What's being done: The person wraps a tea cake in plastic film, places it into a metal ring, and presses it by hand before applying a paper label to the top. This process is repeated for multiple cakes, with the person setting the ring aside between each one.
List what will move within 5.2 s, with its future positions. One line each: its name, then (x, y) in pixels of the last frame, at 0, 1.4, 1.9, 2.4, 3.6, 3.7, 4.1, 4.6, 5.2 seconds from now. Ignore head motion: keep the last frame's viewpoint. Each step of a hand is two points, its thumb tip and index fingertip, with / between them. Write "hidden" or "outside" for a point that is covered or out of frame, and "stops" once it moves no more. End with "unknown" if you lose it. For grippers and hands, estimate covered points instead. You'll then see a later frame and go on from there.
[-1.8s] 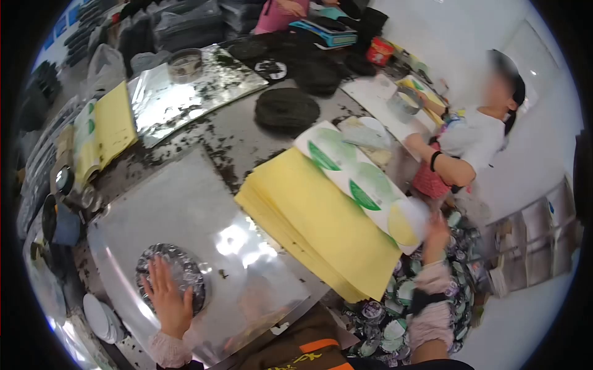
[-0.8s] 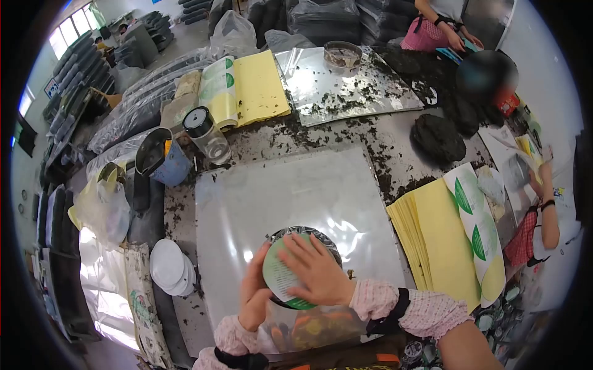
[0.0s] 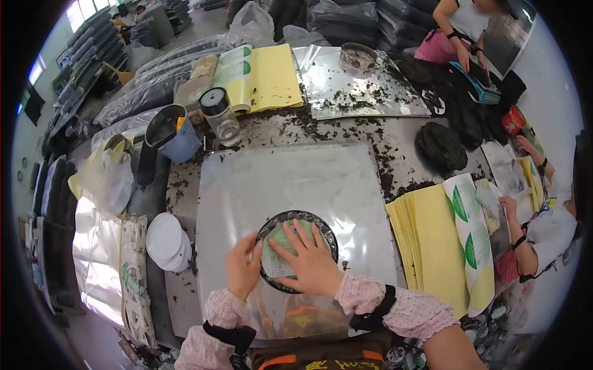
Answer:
metal ring mold: (296, 252) (292, 284) (296, 319) (242, 364) (292, 236) stops
white paper disc: (164, 237) (164, 237) (164, 237) (164, 237) (166, 233) (165, 232) (164, 235) (292, 237) hidden
dark round tea cake: (442, 146) (442, 146) (442, 146) (442, 146) (400, 149) (402, 150) (398, 148) (333, 192) (291, 238)
left hand: (262, 248)/(257, 234) (226, 329)/(224, 324) (224, 333)/(222, 326) (216, 310)/(215, 310) (173, 251)/(171, 250) (173, 250)/(172, 249) (172, 252)/(171, 250) (297, 276)/(294, 258) (283, 271)/(266, 213)
right hand: (278, 279)/(272, 240) (315, 319)/(316, 289) (329, 344)/(334, 333) outside/(261, 350) (393, 182)/(402, 145) (408, 176)/(408, 152) (420, 157)/(430, 161) (366, 205)/(369, 199) (310, 261)/(301, 201)

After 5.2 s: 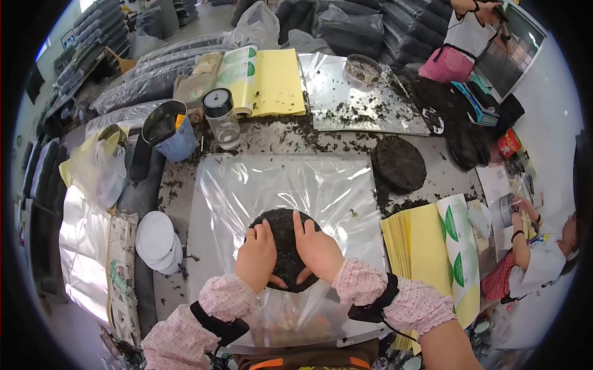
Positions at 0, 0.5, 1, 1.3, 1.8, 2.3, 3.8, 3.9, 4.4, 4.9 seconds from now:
dark round tea cake: (399, 165) (399, 165) (399, 165) (399, 165) (401, 140) (286, 248) (286, 246) (287, 246) (294, 253) (292, 251)
left hand: (276, 282)/(263, 223) (276, 272)/(275, 227) (293, 274)/(298, 227) (294, 273)/(297, 227) (289, 244)/(277, 214) (256, 236)/(250, 207) (260, 333)/(262, 330) (259, 345)/(256, 340) (311, 297)/(288, 258) (295, 273)/(275, 247)
right hand: (304, 273)/(300, 214) (284, 288)/(287, 262) (287, 171)/(302, 169) (357, 194)/(358, 179) (408, 173)/(411, 148) (299, 295)/(292, 258) (275, 269)/(268, 234) (275, 269)/(268, 234) (357, 308)/(359, 293) (296, 259)/(318, 225)

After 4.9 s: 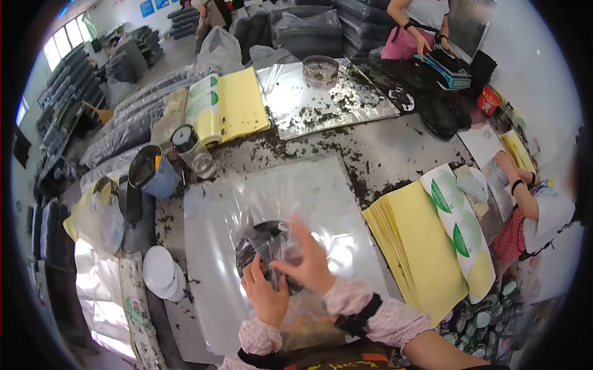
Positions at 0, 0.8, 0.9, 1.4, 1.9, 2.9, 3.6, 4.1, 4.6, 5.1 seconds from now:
metal ring mold: (276, 259) (276, 259) (276, 259) (276, 259) (276, 259) (276, 259) (276, 259) (312, 277) (284, 298) (285, 297)
clear plastic film sheet: (276, 248) (282, 263) (279, 258) (265, 258) (258, 260) (287, 255) (288, 261) (280, 248) hidden hidden
dark round tea cake: (271, 257) (276, 257) (275, 255) (280, 260) (286, 259) (274, 256) (274, 256) (270, 257) hidden hidden
round green paper label: hidden hidden hidden (477, 231) (475, 229) (251, 258) (256, 245) (254, 267) hidden hidden
left hand: (282, 277)/(256, 256) (284, 273)/(273, 244) (297, 280)/(278, 241) (291, 278)/(283, 248) (297, 273)/(290, 245) (282, 281)/(270, 252) (294, 268)/(288, 238) (272, 280)/(270, 263) (249, 304)/(242, 293) (228, 349)/(226, 347)
right hand: (276, 264)/(286, 228) (282, 271)/(280, 261) (283, 268)/(280, 256) (353, 243)/(355, 237) (465, 245)/(466, 239) (264, 277)/(262, 236) (265, 276)/(253, 245) (270, 280)/(260, 246) (266, 313)/(257, 303) (312, 328)/(305, 299)

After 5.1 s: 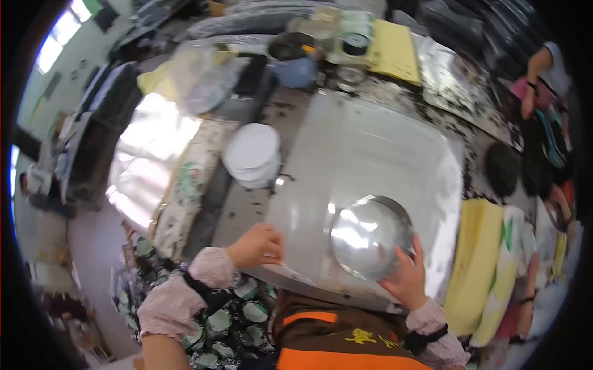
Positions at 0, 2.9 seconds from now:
clear plastic film sheet: (366, 194) (354, 176)

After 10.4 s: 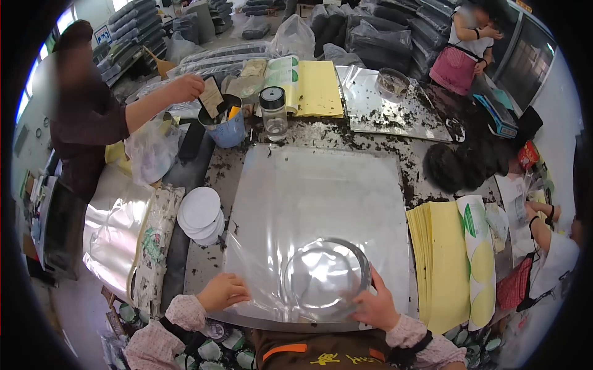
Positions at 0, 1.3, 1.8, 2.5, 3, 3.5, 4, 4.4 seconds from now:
metal ring mold: (326, 279) (322, 230) (322, 230) (322, 230) (322, 230) (322, 230) (322, 230) hidden
white paper disc: (199, 209) (198, 206) (199, 206) (200, 205) (196, 210) (198, 208) (323, 217) hidden
dark round tea cake: hidden (473, 163) (457, 152) (434, 137) (386, 151) (389, 151) (385, 157) (333, 222)
left hand: (246, 300)/(246, 297) (207, 220)/(204, 209) unknown
right hand: (344, 314)/(352, 301) (474, 187)/(476, 185) unknown

